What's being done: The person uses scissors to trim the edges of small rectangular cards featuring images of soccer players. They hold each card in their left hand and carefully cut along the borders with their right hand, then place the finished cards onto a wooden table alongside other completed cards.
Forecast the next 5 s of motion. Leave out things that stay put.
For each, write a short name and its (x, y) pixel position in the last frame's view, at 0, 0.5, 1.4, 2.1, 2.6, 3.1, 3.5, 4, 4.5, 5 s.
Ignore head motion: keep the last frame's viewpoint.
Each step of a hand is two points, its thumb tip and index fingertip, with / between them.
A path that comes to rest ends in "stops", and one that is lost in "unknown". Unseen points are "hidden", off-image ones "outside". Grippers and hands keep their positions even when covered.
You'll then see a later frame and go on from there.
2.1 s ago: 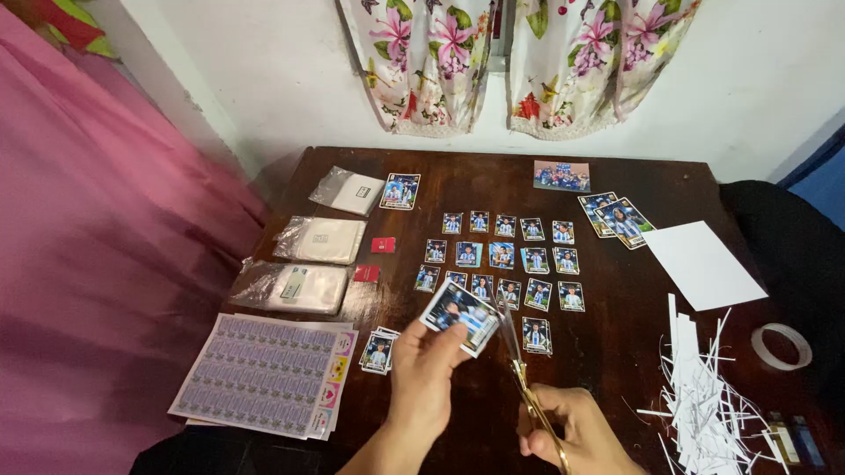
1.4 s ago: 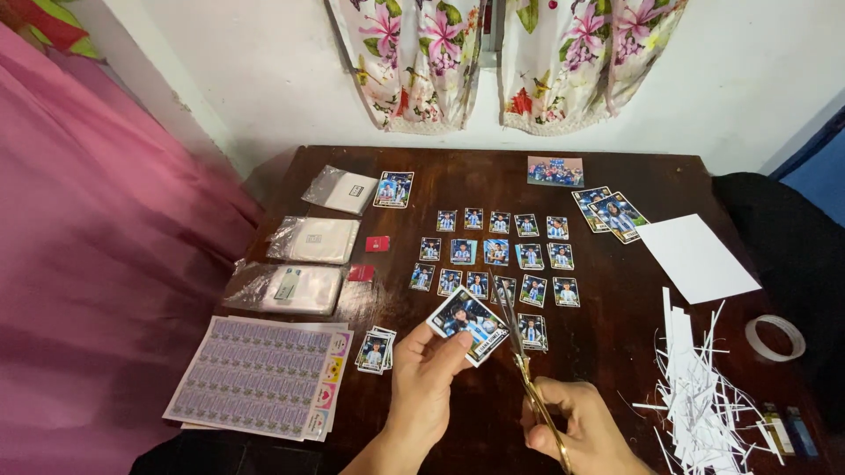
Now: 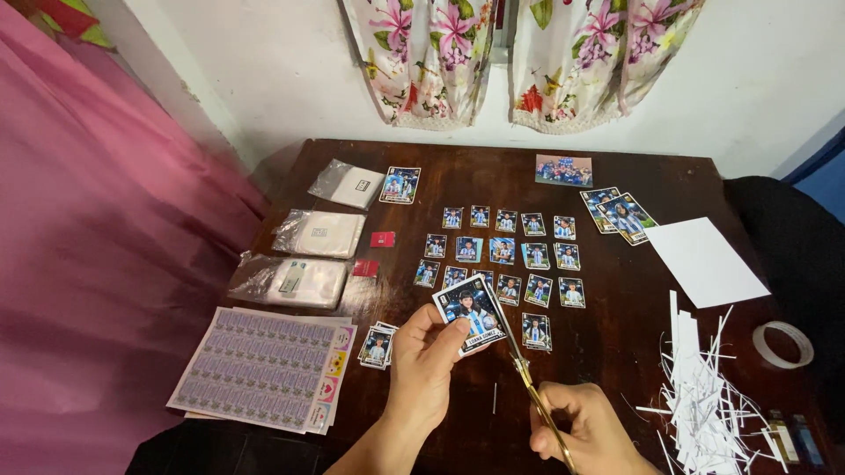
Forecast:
gold-handled scissors: (522, 364) (521, 364) (523, 363) (521, 360) (514, 368) (541, 364) (536, 363) (540, 366) (533, 363) (525, 370)
dark soccer player card: (470, 315) (469, 316) (477, 323) (474, 322) (445, 306) (508, 349) (502, 346) (507, 349) (476, 324) (466, 319)
left hand: (463, 322)/(464, 322) (461, 321)/(462, 319) (469, 329)/(469, 330) (468, 330)/(468, 330) (430, 304)/(428, 302) (507, 356)/(506, 358) (499, 351)/(500, 353) (505, 355)/(505, 356) (470, 322)/(473, 322) (464, 318)/(468, 307)
right hand: (534, 442)/(552, 437) (522, 435)/(552, 436) (540, 438)/(554, 433) (518, 427)/(546, 429) (520, 441)/(546, 440) (551, 429)/(530, 416) (542, 433)/(540, 421) (536, 429)/(547, 420) (542, 441)/(552, 431) (537, 450)/(558, 445)

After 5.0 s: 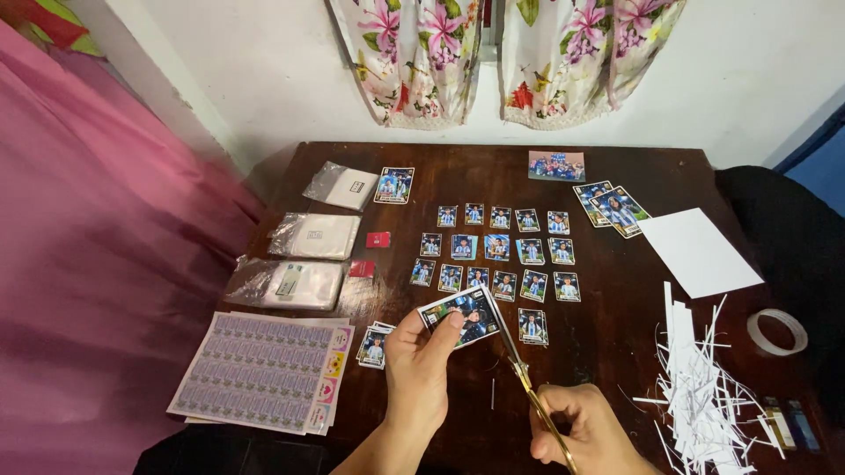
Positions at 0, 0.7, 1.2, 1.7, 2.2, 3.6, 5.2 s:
dark soccer player card: (459, 319) (458, 318) (464, 313) (449, 300) (448, 303) (464, 316) (463, 327)
left hand: (457, 318)/(461, 307) (453, 319)/(456, 307) (455, 317)/(458, 308) (443, 317)/(445, 305) (443, 311)/(448, 308) (457, 319)/(461, 321) (458, 331)/(460, 336)
right hand: (533, 448)/(554, 442) (524, 439)/(552, 438) (522, 431)/(550, 434) (524, 431)/(551, 433) (544, 450)/(560, 446) (523, 441)/(553, 445) (526, 420)/(548, 430)

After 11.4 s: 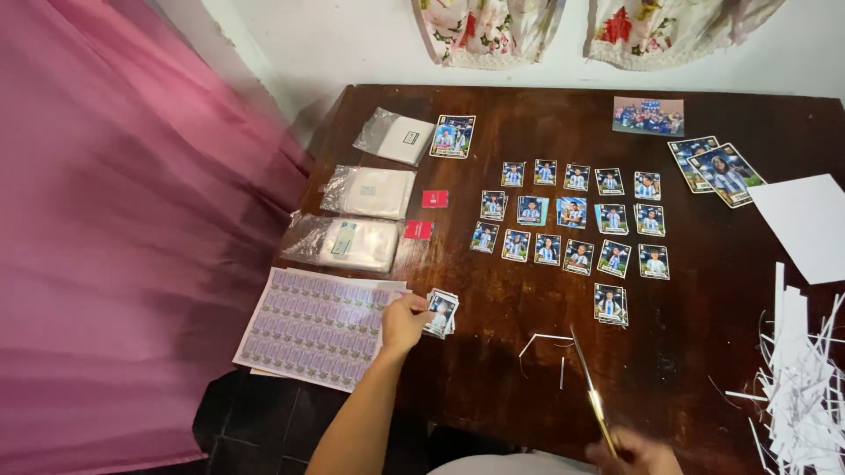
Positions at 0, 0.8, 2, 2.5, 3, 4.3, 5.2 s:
gold-handled scissors: (594, 398) (489, 273) (581, 301) (625, 401) (619, 395) (610, 392) (612, 394)
light blue soccer player card: hidden hidden (519, 313) (575, 338) (572, 336) (569, 338) (578, 346)
left hand: (430, 316)/(422, 306) (440, 319)/(437, 313) (526, 325)/(530, 325) (581, 347)/(583, 335) (578, 345)/(581, 336) (575, 346)/(581, 338) (585, 354)/(590, 345)
right hand: (591, 450)/(600, 455) (471, 319)/(474, 315) (574, 363)/(579, 369) outside/(641, 474) outside/(639, 471) (612, 466)/(634, 472) (608, 464)/(636, 472)

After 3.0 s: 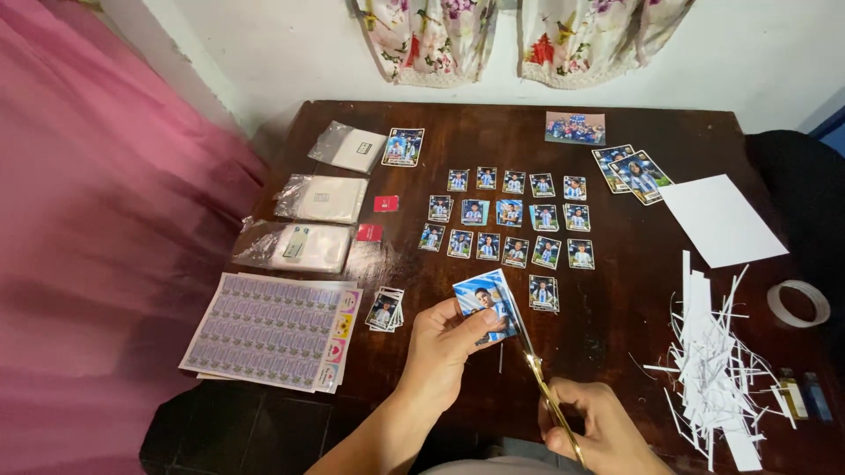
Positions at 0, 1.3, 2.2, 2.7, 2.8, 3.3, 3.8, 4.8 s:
gold-handled scissors: (533, 362) (530, 363) (532, 365) (526, 377) (527, 381) (531, 371) stops
light blue soccer player card: (486, 307) (482, 309) (490, 316) (449, 292) (448, 293) (472, 314) stops
left hand: (491, 315)/(495, 307) (487, 316)/(493, 308) (496, 321)/(501, 314) (441, 294)/(442, 283) (441, 293)/(446, 284) (472, 315)/(469, 314) (476, 316)/(477, 312) (476, 317)/(477, 313)

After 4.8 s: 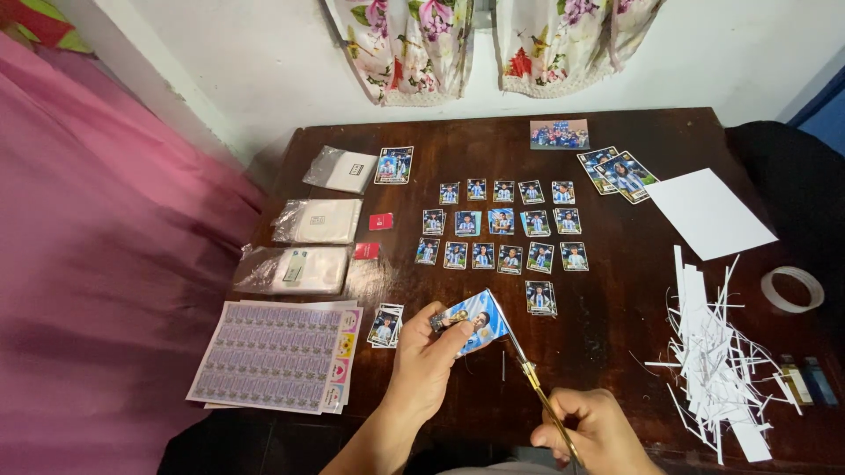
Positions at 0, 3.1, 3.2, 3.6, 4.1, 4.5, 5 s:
gold-handled scissors: (529, 371) hidden (567, 415) (540, 383) (549, 299) (529, 299) (579, 317)
soccer card with pale-shirted player: (383, 327) (383, 327) (385, 341) (443, 341) (475, 417) (431, 390) (381, 334)
white-bordered striped-jersey player card: hidden hidden hidden hidden hidden (480, 357) (527, 376)
left hand: (469, 324)/(470, 320) (382, 347)/(362, 342) (382, 343)/(365, 342) (445, 320)/(447, 312) (493, 384)/(496, 381) (455, 382)/(462, 375) (386, 335)/(376, 334)

